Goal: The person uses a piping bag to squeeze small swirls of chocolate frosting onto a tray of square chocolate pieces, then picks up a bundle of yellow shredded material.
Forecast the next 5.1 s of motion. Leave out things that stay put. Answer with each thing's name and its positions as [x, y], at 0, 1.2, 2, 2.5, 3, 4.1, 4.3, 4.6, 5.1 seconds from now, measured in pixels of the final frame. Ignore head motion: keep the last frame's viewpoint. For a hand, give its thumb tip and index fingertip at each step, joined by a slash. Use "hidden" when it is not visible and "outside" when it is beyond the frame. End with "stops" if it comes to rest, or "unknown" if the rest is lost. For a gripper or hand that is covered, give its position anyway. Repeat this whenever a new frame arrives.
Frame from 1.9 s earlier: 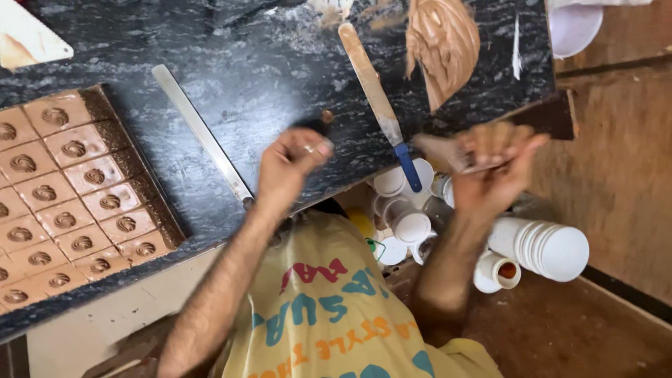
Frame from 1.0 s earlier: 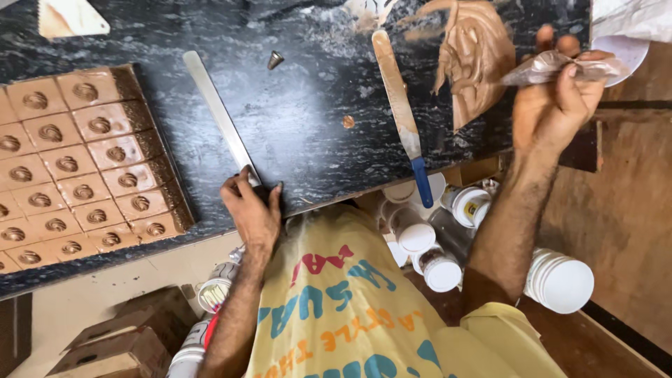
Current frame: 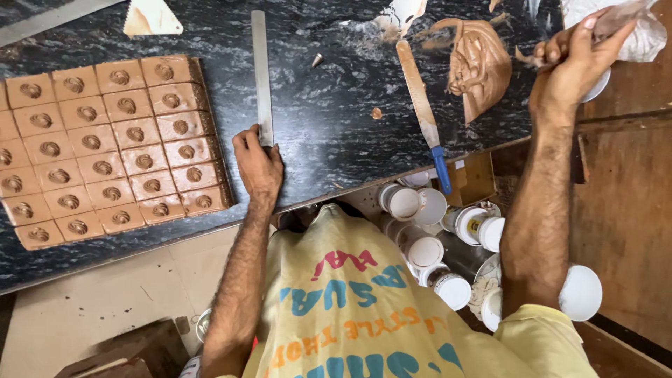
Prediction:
clear piping bag with chocolate frosting: [578, 40] [340, 140] [358, 139] [342, 146] [347, 138] [353, 146] [359, 141] [357, 141] [341, 161]
left hand: [274, 148]/[254, 124] [284, 139]/[272, 125] [348, 121]/[340, 114] [323, 136]/[318, 128] [335, 130]/[328, 123] [341, 138]/[335, 130] [357, 134]/[346, 126] [349, 126]/[336, 113] [336, 195]/[336, 165]
right hand: [586, 34]/[624, 15] [302, 165]/[295, 145] [341, 140]/[327, 135] [296, 167]/[294, 160] [302, 156]/[300, 145] [313, 158]/[302, 160] [328, 154]/[316, 154] [314, 142]/[310, 133] [355, 191]/[357, 157]

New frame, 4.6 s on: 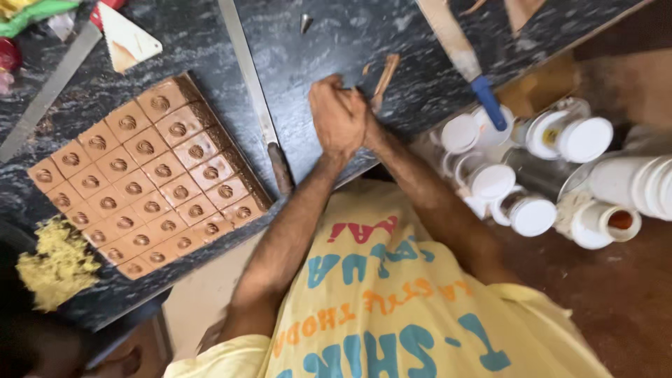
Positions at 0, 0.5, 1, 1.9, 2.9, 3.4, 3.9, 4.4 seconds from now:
clear piping bag with chocolate frosting: [375, 104] [363, 130] [368, 135] [377, 187] hidden hidden hidden hidden
bundle of yellow shredded threads: [57, 265] [57, 265] [57, 265] [57, 265] [57, 265] [57, 265] [57, 265] [79, 259]
left hand: [359, 93]/[341, 82] [369, 165]/[360, 134] [366, 163]/[363, 141] [362, 195]/[372, 180] [397, 249]/[389, 223] [334, 286]/[315, 263] [97, 305]/[87, 305] [97, 259]/[77, 261]
right hand: [329, 116]/[323, 108] [385, 161]/[377, 125] [384, 163]/[377, 120] [400, 189]/[398, 160] [635, 126]/[626, 125] [412, 177]/[405, 167] [358, 260]/[332, 230] [268, 310]/[233, 292]

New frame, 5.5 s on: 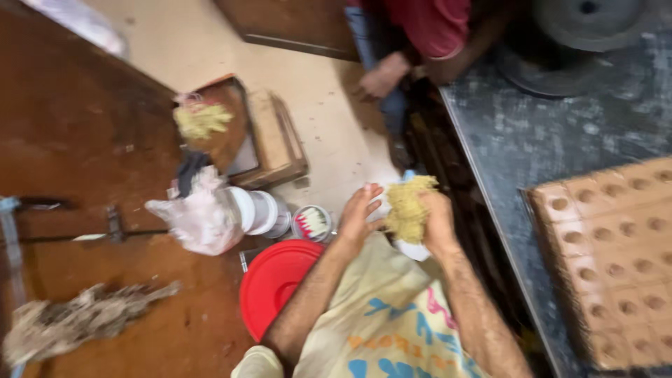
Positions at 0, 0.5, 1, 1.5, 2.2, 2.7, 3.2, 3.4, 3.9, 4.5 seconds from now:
bundle of yellow shredded threads: [410, 208] [367, 174] [381, 223] [391, 193] [388, 189] [411, 192] [411, 160] [418, 149] [330, 174] [320, 87]
left hand: [370, 190]/[384, 190] [375, 178]/[369, 164] [387, 252]/[379, 198] [388, 183]/[383, 171] [368, 165]/[392, 169] [393, 198]/[416, 211] [413, 235]/[418, 215] [369, 189]/[375, 171] [328, 158]/[331, 147] [328, 96]/[316, 76]
right hand: [415, 198]/[405, 186] [387, 183]/[398, 153] [385, 198]/[368, 189] [386, 185]/[390, 182] [371, 202]/[386, 164] [412, 168]/[387, 182] [390, 157]/[390, 155] [407, 139]/[407, 130] [348, 177]/[353, 138] [329, 86]/[320, 85]

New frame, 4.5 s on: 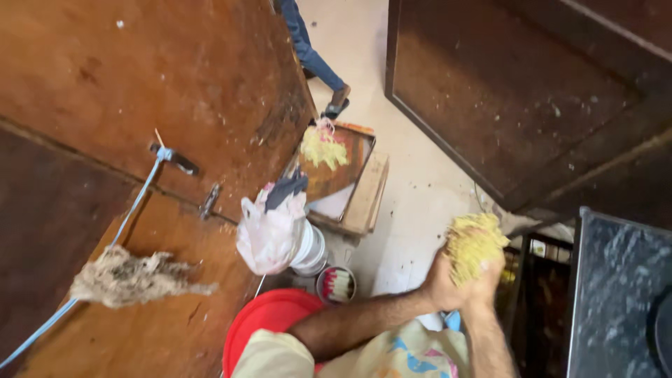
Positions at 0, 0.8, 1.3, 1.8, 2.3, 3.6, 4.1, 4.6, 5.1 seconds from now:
bundle of yellow shredded threads: [475, 247] [357, 180] [381, 215] [409, 152] [404, 161] [402, 177] [394, 198] [399, 190] [400, 193]
left hand: [483, 269]/[481, 240] [335, 190]/[343, 174] [354, 232]/[357, 213] [412, 172]/[392, 173] [408, 174]/[387, 177] [407, 182]/[387, 187] [403, 185]/[379, 193] [401, 179]/[367, 191] [393, 183]/[371, 187]
right hand: [476, 241]/[465, 229] [487, 55]/[474, 33] [455, 49]/[428, 34] [438, 119]/[435, 122] [428, 134]/[428, 126] [418, 155]/[422, 155] [421, 161]/[418, 165] [421, 157]/[419, 161] [429, 112]/[410, 114]

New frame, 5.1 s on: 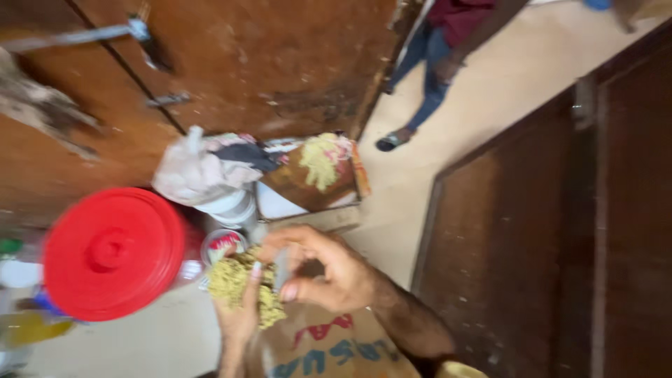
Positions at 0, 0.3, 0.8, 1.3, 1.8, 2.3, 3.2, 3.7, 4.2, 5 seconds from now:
bundle of yellow shredded threads: [244, 286] [236, 294] outside outside outside outside outside outside stops
left hand: [257, 270]/[242, 250] [234, 279]/[222, 265] outside/[35, 342] outside outside outside outside outside outside outside
right hand: [298, 278]/[288, 256] [314, 212]/[310, 184] outside outside outside outside outside outside outside outside

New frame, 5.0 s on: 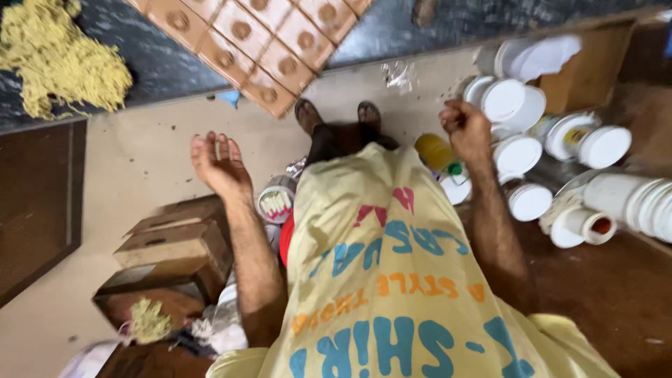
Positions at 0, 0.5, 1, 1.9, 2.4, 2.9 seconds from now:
left hand: [200, 145]/[194, 136] [267, 164]/[268, 157] [278, 181]/[285, 173] [355, 111]/[357, 113] [323, 141]/[332, 137] [329, 164]/[332, 158]
right hand: [448, 119]/[446, 102] [444, 74]/[453, 66] unknown

